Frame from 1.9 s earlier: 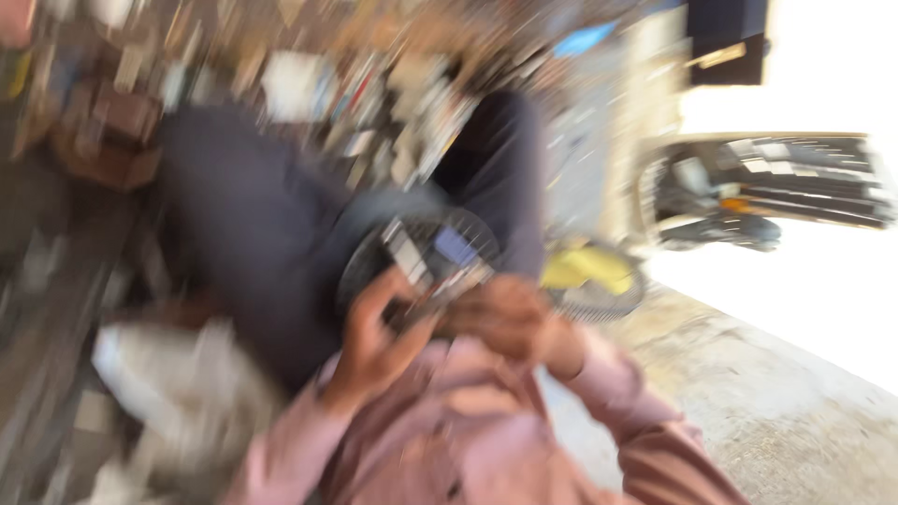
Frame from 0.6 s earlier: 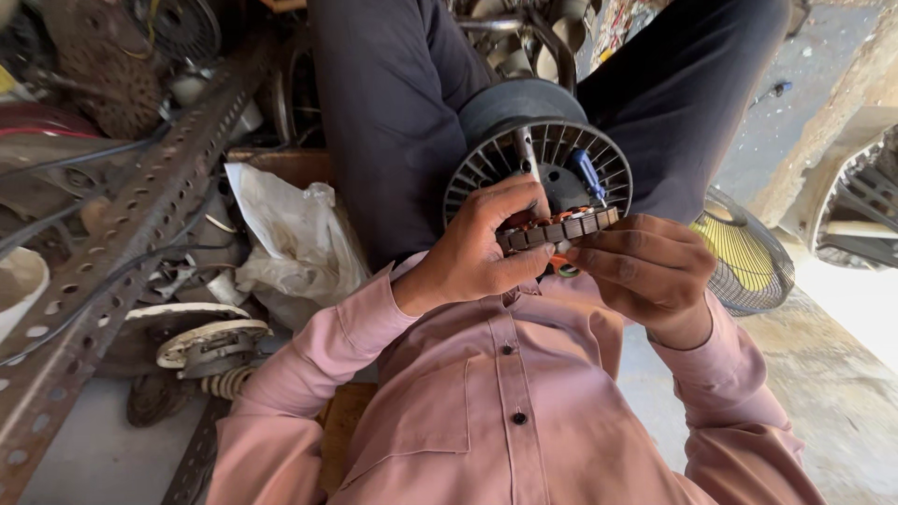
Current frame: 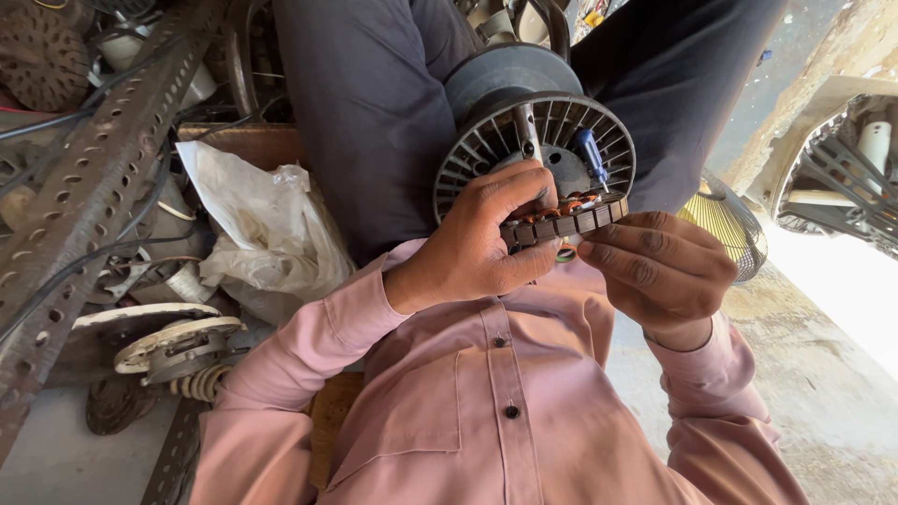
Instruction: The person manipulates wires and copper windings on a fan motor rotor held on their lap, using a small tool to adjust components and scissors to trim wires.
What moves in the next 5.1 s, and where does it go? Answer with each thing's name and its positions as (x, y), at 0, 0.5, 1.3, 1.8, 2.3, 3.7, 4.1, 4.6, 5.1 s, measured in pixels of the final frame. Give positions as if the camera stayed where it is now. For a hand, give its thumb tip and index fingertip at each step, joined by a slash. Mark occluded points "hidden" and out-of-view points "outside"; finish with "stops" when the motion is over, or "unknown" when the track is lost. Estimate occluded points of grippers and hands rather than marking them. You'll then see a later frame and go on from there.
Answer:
fan motor rotor with copper windings: (564, 222) (569, 221) (575, 221) (575, 221) (574, 223) (569, 223) (566, 231) (570, 238) (576, 238)
left hand: (553, 248)/(542, 217) (552, 245)/(545, 215) (562, 248)/(545, 219) (553, 246)/(546, 213) (546, 248)/(537, 221) (545, 250)/(545, 214) (544, 254)/(544, 214) (569, 258)/(544, 210) (553, 206)/(542, 220)
right hand: (600, 234)/(585, 238) (588, 229)/(581, 232) (588, 228)/(587, 225) (593, 236)/(574, 232) (596, 243)/(566, 237) (587, 244)/(569, 232) (587, 242)/(570, 230) (590, 249)/(622, 231) (592, 243)/(632, 229)

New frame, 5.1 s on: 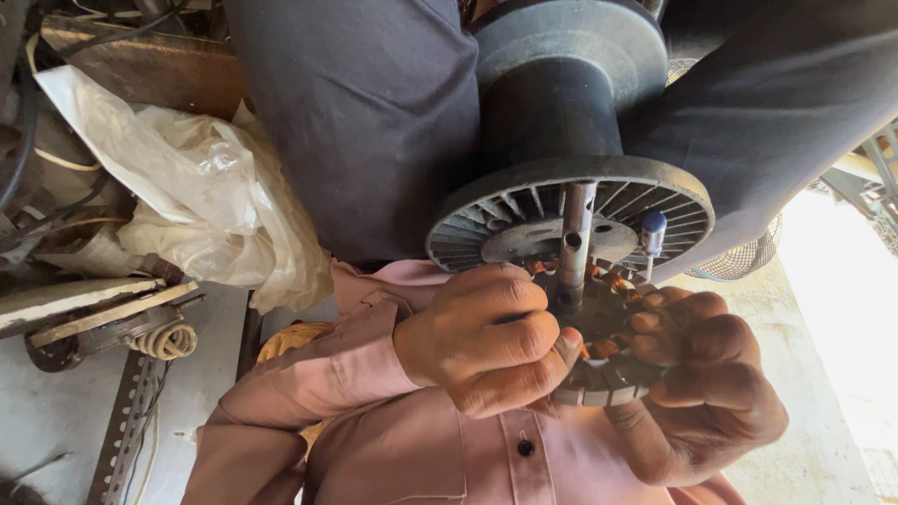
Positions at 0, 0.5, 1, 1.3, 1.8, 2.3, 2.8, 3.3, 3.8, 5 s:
fan motor rotor with copper windings: (586, 331) (588, 317) (571, 310) (578, 292) (533, 319) (533, 309) stops
orange-handled scissors: hidden hidden (539, 331) (539, 331) (539, 331) (539, 331) (539, 331) (529, 343) (532, 385) (493, 502)
small white insulation paper piece: hidden hidden hidden hidden hidden hidden (522, 493) (464, 504) outside outside
left hand: (570, 331)/(550, 346) (576, 409)/(602, 376) (553, 454)/(577, 459) (566, 449)/(599, 450) (544, 471)/(553, 455) outside outside outside/(467, 494) outside outside
right hand: (603, 378)/(661, 388) (556, 382)/(596, 407) (581, 408)/(585, 432) (589, 430)/(601, 431) outside outside (518, 458)/(573, 473) (535, 405)/(545, 392) (527, 443)/(537, 417) outside

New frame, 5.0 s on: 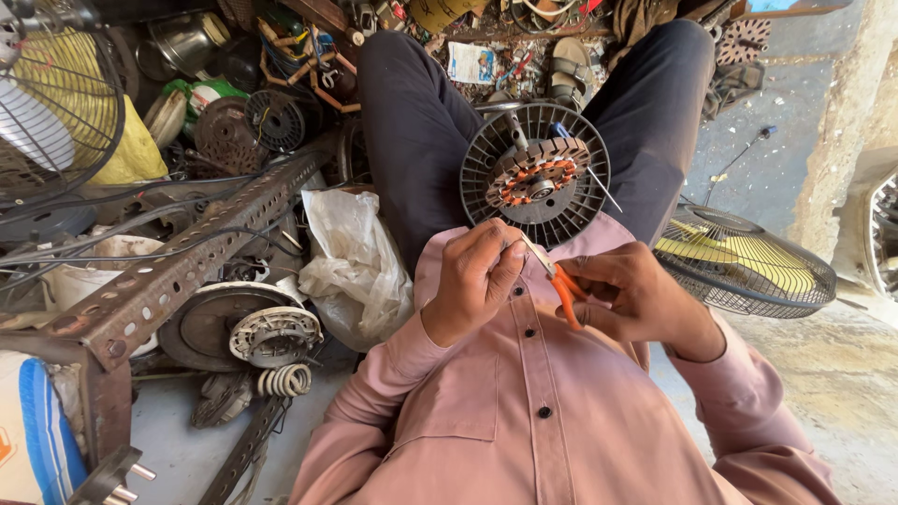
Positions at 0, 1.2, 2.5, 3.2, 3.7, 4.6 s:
fan motor rotor with copper windings: (536, 174) (536, 174) (557, 189) (511, 198) (526, 180) (541, 174)
blue-handled screwdriver: (581, 159) (581, 159) (581, 159) (581, 159) (581, 159) (652, 121)
orange-handled scissors: (558, 282) (541, 205) stops
small white insulation paper piece: (522, 240) (520, 212) hidden hidden hidden hidden
left hand: (523, 241)/(520, 243) (523, 215)/(518, 228) (523, 166)/(511, 147) (507, 178)/(505, 171) (523, 154)/(506, 136) (531, 151)/(515, 119)
right hand: (573, 310)/(558, 274) (526, 231)/(531, 221) (553, 157)/(542, 153) (549, 195)/(546, 174) (571, 160)/(569, 132) (585, 107)/(621, 104)

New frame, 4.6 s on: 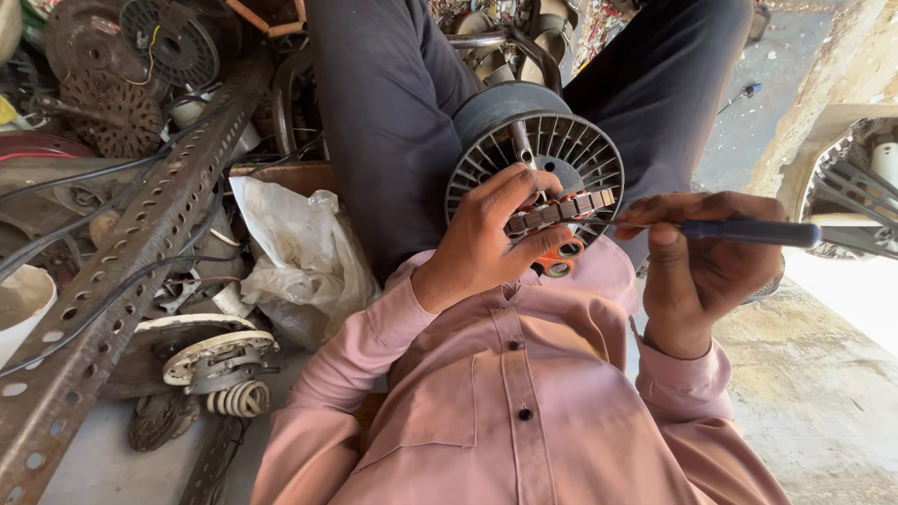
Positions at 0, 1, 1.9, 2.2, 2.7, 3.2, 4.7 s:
fan motor rotor with copper windings: (558, 212) (559, 214) (557, 208) (561, 207) (567, 203) (571, 199) (569, 206)
blue-handled screwdriver: (730, 230) (716, 242) (603, 156) stops
left hand: (574, 236)/(558, 189) (573, 233)/(558, 202) (549, 221)/(545, 199) (552, 221)/(544, 206) (558, 218)/(549, 194) (560, 214)/(548, 196) (561, 226)/(548, 202)
right hand: (666, 222)/(705, 216) (668, 231)/(708, 228) (589, 240)/(571, 224) (602, 236)/(601, 228) (597, 216)/(587, 213) (593, 203)/(590, 206) (584, 211)/(583, 216)

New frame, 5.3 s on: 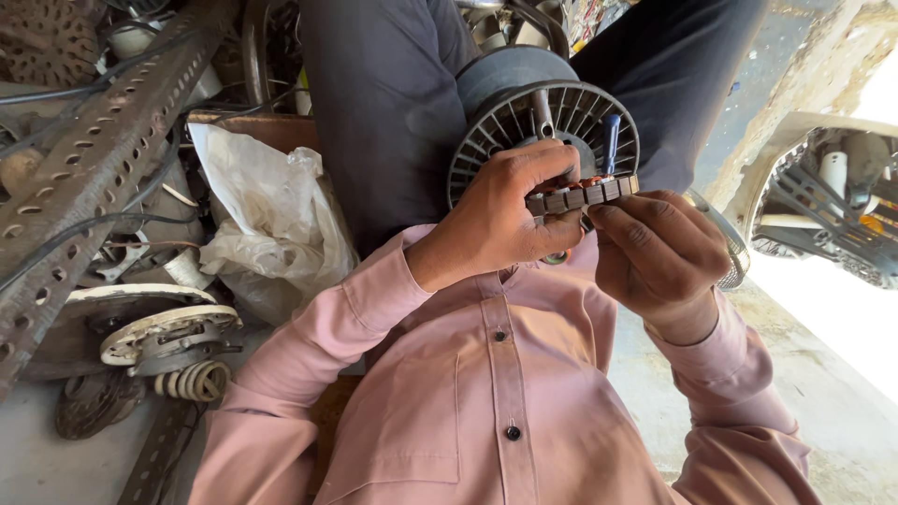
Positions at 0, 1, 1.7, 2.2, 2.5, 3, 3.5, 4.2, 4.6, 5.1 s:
fan motor rotor with copper windings: (581, 194) (582, 180) (588, 158) (575, 161) (575, 162) (582, 162) (579, 197) (564, 235) (575, 241) (581, 262)
left hand: (577, 217)/(562, 192) (577, 205)/(576, 164) (588, 208)/(564, 171) (571, 191)/(560, 185) (582, 196)/(561, 184) (589, 206)/(597, 162) (584, 216)/(596, 172) (538, 250)/(540, 211) (556, 269)/(548, 169) (560, 305)/(587, 313)
right hand: (608, 202)/(599, 201) (602, 201)/(599, 196) (608, 208)/(637, 191) (608, 211)/(637, 198) (603, 207)/(639, 198) (572, 207)/(612, 206) (590, 211)/(596, 209) (619, 256)/(644, 185) (647, 284)/(643, 214) (672, 285)/(665, 244)

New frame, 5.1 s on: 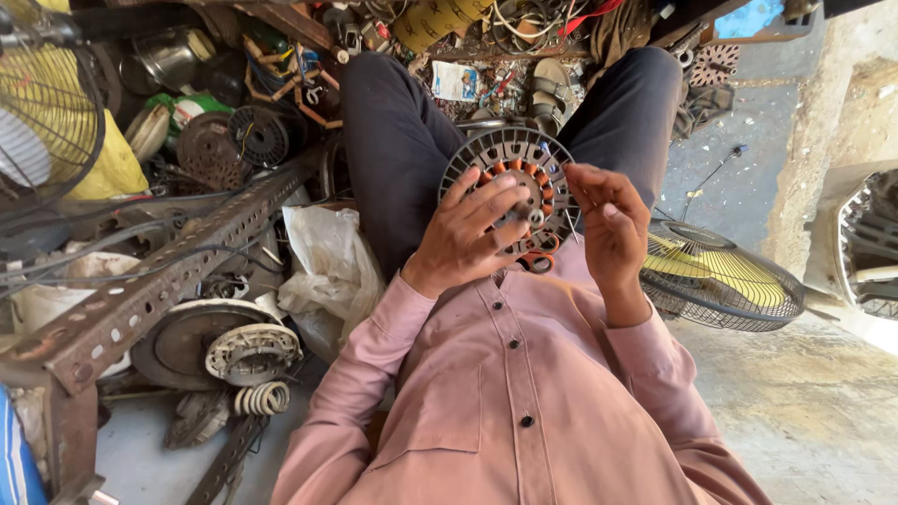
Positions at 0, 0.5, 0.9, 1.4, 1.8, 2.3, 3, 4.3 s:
fan motor rotor with copper windings: (516, 194) (512, 208) (511, 205) (506, 212) (508, 202) (507, 194) stops
blue-handled screwdriver: (553, 168) (553, 168) (553, 168) (553, 168) (553, 168) (553, 168) (553, 168) (602, 243)
left hand: (526, 247)/(523, 221) (545, 250)/(500, 201) (524, 230)/(508, 205) (498, 232)/(493, 218) (502, 228)/(498, 226) (505, 228)/(504, 217) (502, 227)/(499, 221) (500, 221)/(504, 194)
right hand: (608, 208)/(588, 176) (554, 229)/(554, 196) (551, 201)/(539, 174) (573, 214)/(578, 183) (554, 232)/(558, 222) (531, 223)/(523, 211) (551, 226)/(554, 214) (565, 226)/(570, 223)

